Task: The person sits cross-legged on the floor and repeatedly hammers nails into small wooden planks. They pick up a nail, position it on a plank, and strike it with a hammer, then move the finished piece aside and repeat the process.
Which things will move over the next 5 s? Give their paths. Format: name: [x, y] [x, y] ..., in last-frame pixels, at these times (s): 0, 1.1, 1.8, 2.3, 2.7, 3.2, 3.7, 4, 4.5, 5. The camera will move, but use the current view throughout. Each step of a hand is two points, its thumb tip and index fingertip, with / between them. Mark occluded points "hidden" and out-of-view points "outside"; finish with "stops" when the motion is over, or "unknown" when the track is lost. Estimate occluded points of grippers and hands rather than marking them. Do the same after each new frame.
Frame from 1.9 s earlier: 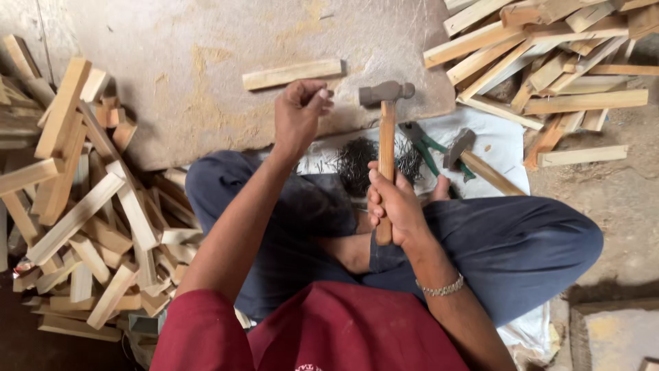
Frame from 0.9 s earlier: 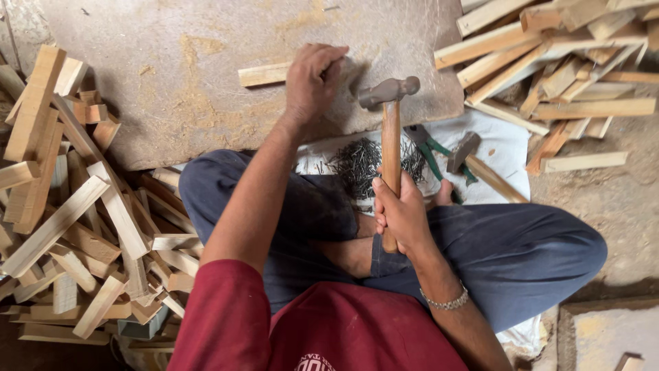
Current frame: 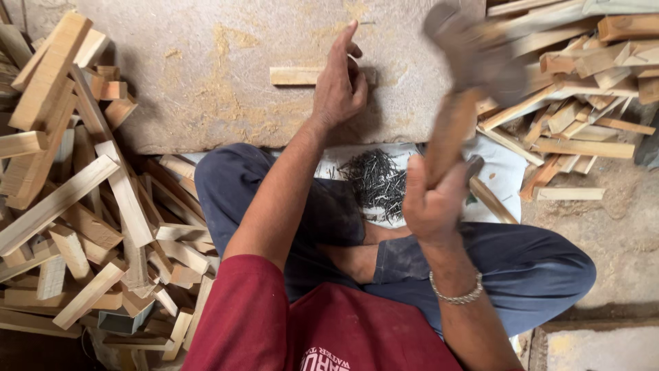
ball-peen hammer with wooden handle: [451, 129] [411, 159] [411, 160] [412, 158] [403, 134] [414, 158] [409, 161] [409, 161] [410, 162] [422, 121]
short pale wooden plank: [321, 76] [317, 60] [327, 63] [327, 63] [327, 63] [327, 63] [327, 63] [321, 66] stops
small dark nail: hidden hidden hidden hidden hidden [375, 145] [344, 51] [340, 62] [344, 66] [353, 64]
left hand: [354, 74]/[349, 25] [278, 46]/[266, 54] [358, 116]/[350, 103] [380, 183]/[379, 182] [383, 179]/[383, 174] [371, 150]/[373, 142] [356, 47]/[362, 39] [352, 48]/[357, 48] [359, 50]/[364, 49] [370, 57]/[366, 29]
right hand: [410, 157]/[430, 143] [392, 185]/[396, 189] [394, 187]/[398, 189] [394, 185]/[400, 185] [390, 162]/[398, 160] [399, 183]/[402, 183] [393, 189]/[394, 189] [393, 191]/[392, 191] [395, 191]/[394, 184] [404, 164]/[416, 150]

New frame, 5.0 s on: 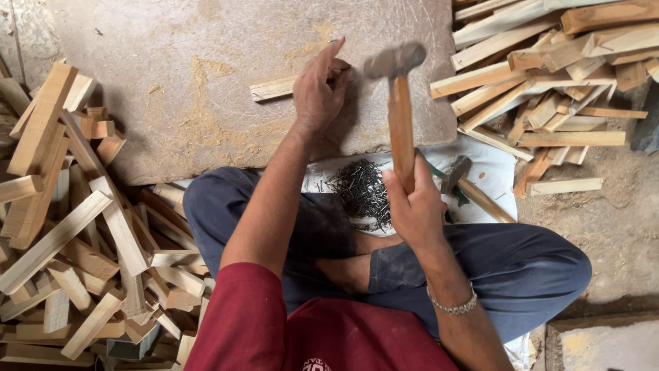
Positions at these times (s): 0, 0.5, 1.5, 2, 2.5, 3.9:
ball-peen hammer with wooden handle: [401, 129] [405, 99] [379, 174] [376, 184] [391, 170] [386, 171]
short pale wooden plank: [298, 85] [301, 84] [303, 73] [635, 57] stops
short pale wooden plank: [55, 241] [55, 241] [55, 241] [55, 241] [49, 237] [292, 80]
left hand: [349, 70]/[341, 44] [348, 72]/[324, 30] [295, 84]/[293, 48] [607, 101]/[613, 45] [137, 159]/[132, 150] [255, 88]/[248, 93]
right hand: [387, 173]/[399, 157] [391, 150]/[407, 130] [369, 194]/[362, 188] [367, 192]/[362, 191] [384, 184]/[376, 177] [377, 192]/[370, 185]

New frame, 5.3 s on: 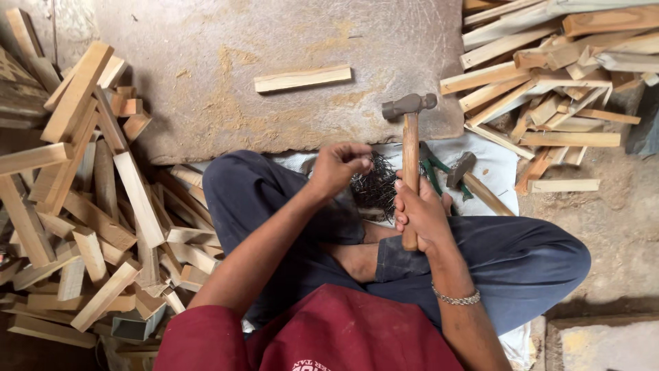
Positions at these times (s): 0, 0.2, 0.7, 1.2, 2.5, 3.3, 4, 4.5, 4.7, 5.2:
ball-peen hammer with wooden handle: [410, 160] [407, 160] [402, 164] [403, 165] [412, 118] [401, 155] stops
short pale wooden plank: [303, 79] [303, 79] [294, 84] [297, 84] [304, 82] [332, 38] [332, 68] [319, 79] stops
small dark nail: [371, 158] [349, 127] [317, 77] [321, 81] [333, 78] hidden hidden hidden hidden hidden
left hand: [367, 159]/[370, 152] [350, 129]/[353, 124] [329, 69]/[331, 66] [331, 72]/[337, 68] [333, 81]/[322, 37] [337, 32]/[340, 12] [321, 82]/[317, 69] [367, 186]/[365, 178] [373, 184]/[370, 181] [372, 174]/[372, 172]
right hand: [397, 182]/[396, 177] [395, 183]/[392, 176] [389, 188]/[386, 181] [390, 190]/[387, 181] [385, 146]/[400, 128] [387, 177]/[391, 182] [386, 179]/[388, 182] [386, 178]/[389, 180] stops

